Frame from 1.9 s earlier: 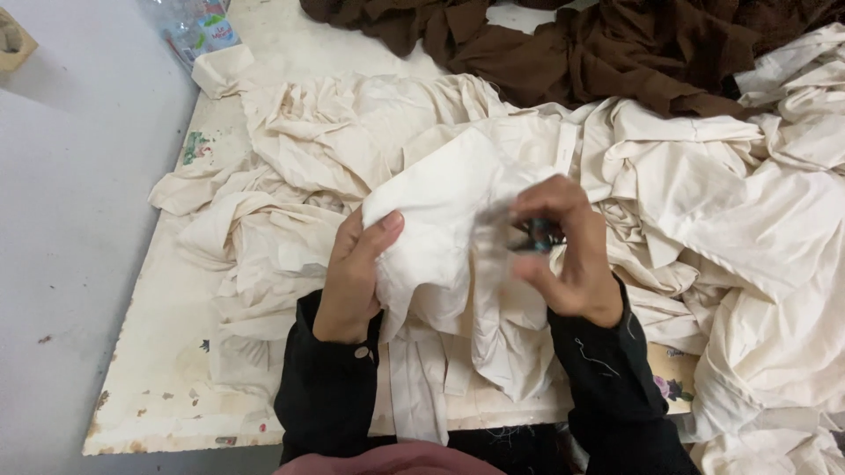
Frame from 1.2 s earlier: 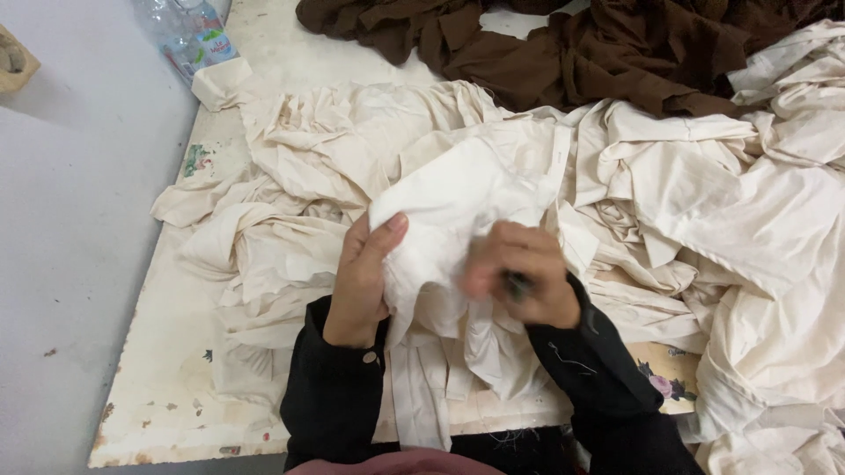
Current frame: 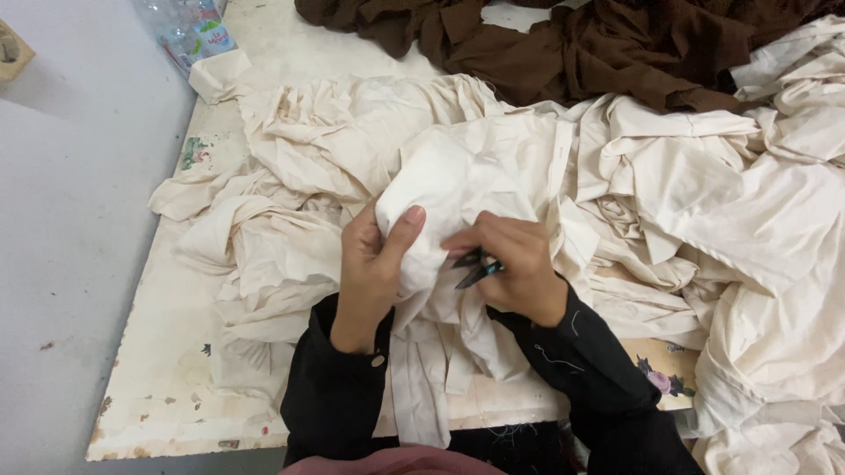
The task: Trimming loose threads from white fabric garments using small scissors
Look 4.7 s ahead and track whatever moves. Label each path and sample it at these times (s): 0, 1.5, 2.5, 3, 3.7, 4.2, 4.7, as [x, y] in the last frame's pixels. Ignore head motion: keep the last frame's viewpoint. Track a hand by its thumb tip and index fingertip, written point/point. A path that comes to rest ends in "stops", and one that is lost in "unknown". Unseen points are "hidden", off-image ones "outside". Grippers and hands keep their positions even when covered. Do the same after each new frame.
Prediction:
white collared shirt: [442, 231] [421, 240] [423, 237] [427, 235] [428, 237] [432, 233] [429, 228]
small black thread snips: [479, 267] [445, 262] [446, 259] [461, 261] [504, 275] [487, 291] [460, 263]
left hand: [426, 205]/[426, 220] [418, 206]/[402, 244] [404, 203]/[401, 237] [405, 203]/[400, 238] [410, 201]/[405, 235] [420, 214]/[412, 254] [405, 215]/[398, 255]
right hand: [445, 251]/[448, 254] [435, 261]/[432, 249] [437, 260]/[432, 242] [432, 269]/[433, 247] [453, 251]/[455, 268] [440, 254]/[443, 252] [441, 265]/[449, 241]

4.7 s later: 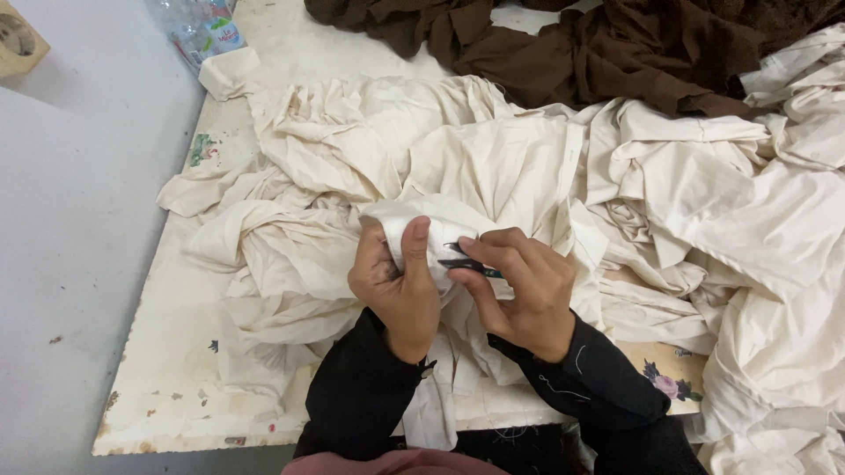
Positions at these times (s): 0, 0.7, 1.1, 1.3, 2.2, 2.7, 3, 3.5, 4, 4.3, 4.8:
white collared shirt: [442, 227] [454, 218] [458, 218] [457, 217] [454, 216] [463, 228] [468, 232] [473, 237] [470, 238] [464, 246] [462, 247]
small black thread snips: [473, 263] [551, 254] [543, 260] [534, 265] [610, 306] [552, 243] [548, 259] [560, 250] [537, 248] [618, 205] [551, 227]
left hand: [418, 214]/[411, 253] [500, 245]/[475, 250] [503, 250]/[484, 254] [499, 251]/[486, 250] [487, 242]/[481, 243] [474, 236]/[459, 249] [471, 234]/[464, 261] [479, 236]/[470, 263] [475, 235]/[467, 257] [443, 222]/[418, 220] [439, 211]/[449, 233]
right hand: [454, 265]/[462, 241] [500, 258]/[507, 211] [487, 247]/[493, 236] [489, 243]/[486, 257] [534, 299]/[543, 323] [495, 229]/[493, 231] [489, 236]/[491, 234] [506, 233]/[513, 243] [485, 240]/[478, 212] [570, 190]/[563, 197] [511, 209]/[506, 189]

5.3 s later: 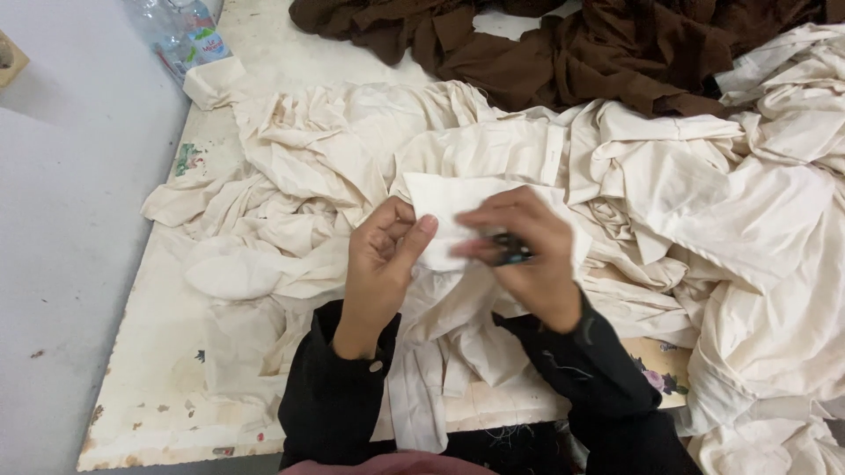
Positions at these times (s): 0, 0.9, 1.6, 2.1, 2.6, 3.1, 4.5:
white collared shirt: [442, 248] [420, 250] [432, 252] [423, 244] [424, 254] [427, 248] [439, 252]
small black thread snips: [510, 249] [556, 291] [482, 264] [465, 250] [472, 268] [501, 267] [520, 222]
left hand: [427, 219]/[424, 239] [388, 201]/[396, 219] [435, 221]/[436, 245] [417, 210]/[427, 232] [437, 215]/[440, 236] [417, 207]/[425, 224] [428, 226]/[432, 242]
right hand: [458, 235]/[463, 217] [527, 331]/[522, 320] [453, 245]/[449, 254] [445, 258]/[452, 228] [429, 262]/[431, 241] [450, 271]/[459, 273] [483, 238]/[499, 195]

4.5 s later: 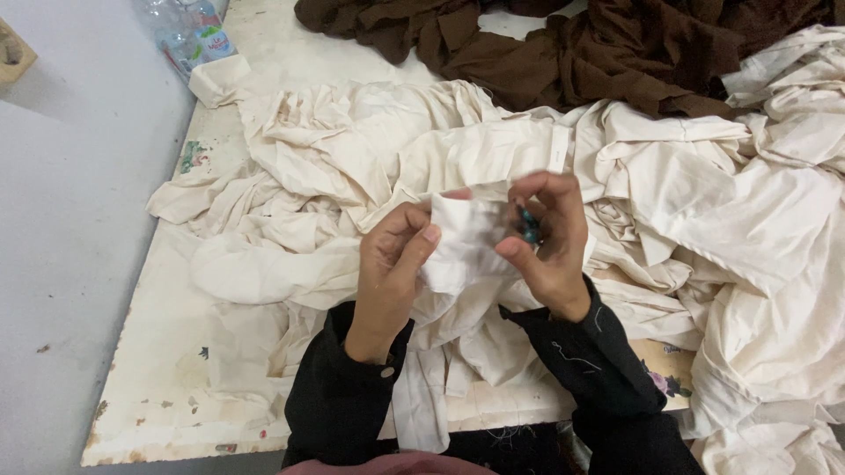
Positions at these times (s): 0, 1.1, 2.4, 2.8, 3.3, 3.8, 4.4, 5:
white collared shirt: [446, 253] [452, 252] [432, 258] [442, 251] [430, 262] [366, 332] [322, 350] [371, 321]
small black thread snips: [528, 224] [529, 234] [503, 247] [532, 218] [450, 333] [427, 423] [427, 424] [496, 406]
left hand: [435, 227]/[439, 243] [438, 238]/[432, 253] [428, 220]/[437, 232] [455, 253]/[436, 248] [352, 249]/[357, 202] [372, 425]/[304, 326] [292, 469]/[239, 405] outside/[396, 458]
right hand: [491, 240]/[507, 196] [503, 233]/[506, 219] [452, 252]/[471, 193] [479, 216]/[492, 205] [458, 299]/[426, 290] [379, 432]/[369, 409] [415, 455]/[392, 397] [500, 399]/[475, 392]

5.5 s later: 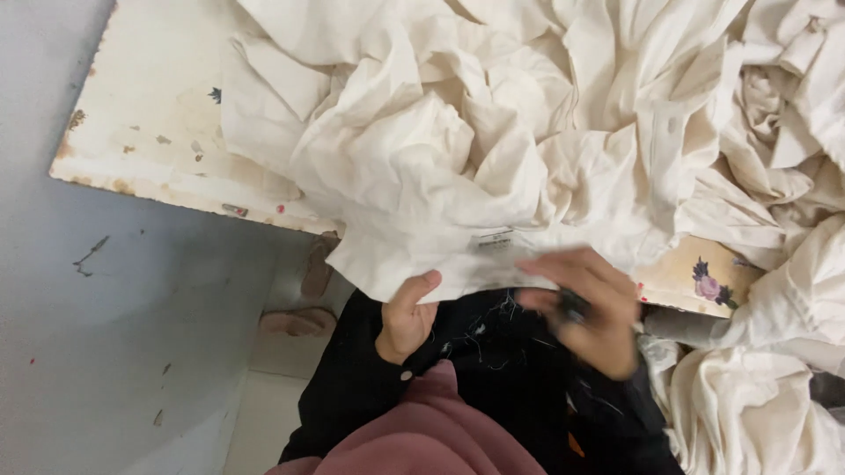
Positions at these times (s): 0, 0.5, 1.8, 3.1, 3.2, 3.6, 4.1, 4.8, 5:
white collared shirt: [462, 145] [452, 155] [472, 161] [475, 159] [474, 159] [479, 158] [486, 146] [480, 143] [479, 143]
small black thread snips: [570, 306] [552, 311] [534, 257] [507, 271] [510, 276] [583, 360] [554, 289] [564, 262] [544, 263]
left hand: [431, 289]/[435, 263] [418, 304]/[423, 271] [436, 308]/[453, 283] [441, 297]/[454, 233] [439, 300]/[451, 239] [409, 266]/[420, 221] [401, 259]/[420, 207] [420, 259]/[441, 214] [420, 264]/[444, 224]
right hand: [512, 294]/[514, 267] [512, 317]/[507, 304] [487, 260]/[495, 250] [491, 272]/[485, 263] [492, 281]/[490, 269] [534, 351]/[533, 339] [515, 260]/[528, 251] [542, 274]/[561, 244] [527, 268]/[545, 250]

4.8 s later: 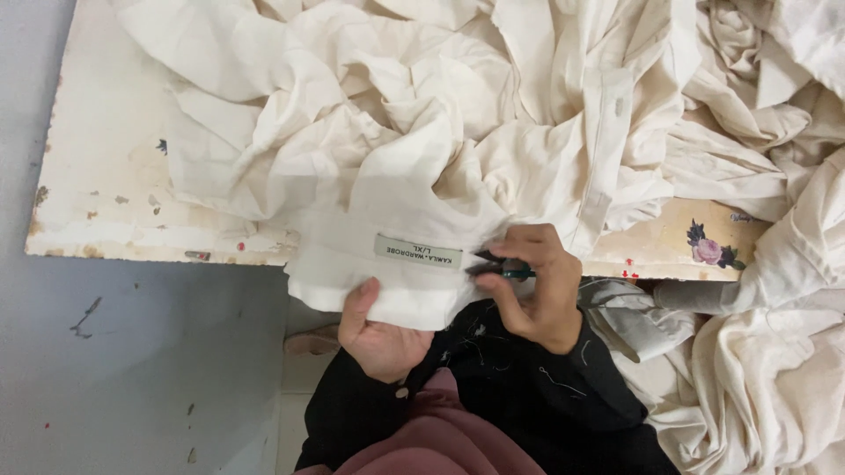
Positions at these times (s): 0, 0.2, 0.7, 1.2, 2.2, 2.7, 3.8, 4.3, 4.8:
white collared shirt: [412, 148] [412, 148] [412, 150] [406, 130] [415, 140] [422, 142] [410, 142] stops
small black thread snips: [500, 267] [483, 269] [501, 290] [514, 244] [589, 275] [599, 306] [571, 304] [517, 278] [510, 280]
left hand: [370, 279]/[386, 228] [373, 283]/[392, 238] [370, 287]/[387, 239] [348, 248]/[355, 198] [388, 267]/[382, 247] [483, 280]/[466, 243] [468, 260]/[425, 204] stops
right hand: [477, 283]/[496, 247] [466, 277]/[482, 255] [464, 306]/[479, 279] [467, 237]/[479, 220] [547, 251]/[577, 214] [553, 269]/[562, 258] [535, 332]/[540, 305] [502, 283]/[503, 268] [497, 287]/[501, 274]

